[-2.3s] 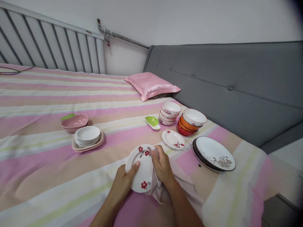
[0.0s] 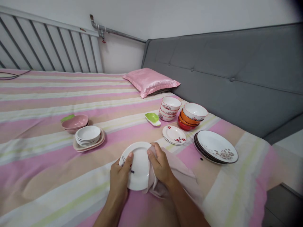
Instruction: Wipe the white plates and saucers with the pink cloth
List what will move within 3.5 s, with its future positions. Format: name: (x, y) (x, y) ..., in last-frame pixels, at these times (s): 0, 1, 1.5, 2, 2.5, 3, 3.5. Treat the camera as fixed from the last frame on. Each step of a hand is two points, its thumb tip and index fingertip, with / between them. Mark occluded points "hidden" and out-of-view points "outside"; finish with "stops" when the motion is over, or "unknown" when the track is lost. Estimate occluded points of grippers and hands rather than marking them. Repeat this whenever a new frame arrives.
white plate with red flowers: (138, 166) (139, 161) (133, 158) (142, 155) (138, 175) (135, 164) (131, 159)
left hand: (134, 154)/(135, 159) (131, 156)/(134, 159) (123, 155)/(130, 160) (139, 155)/(140, 152) (137, 157)/(136, 157) (130, 152)/(128, 149) (121, 153)/(118, 149)
right hand: (149, 151)/(147, 148) (151, 148)/(151, 145) (149, 153)/(148, 154) (156, 147)/(153, 146) (148, 156)/(144, 157) (149, 152)/(147, 152) (146, 155)/(146, 151)

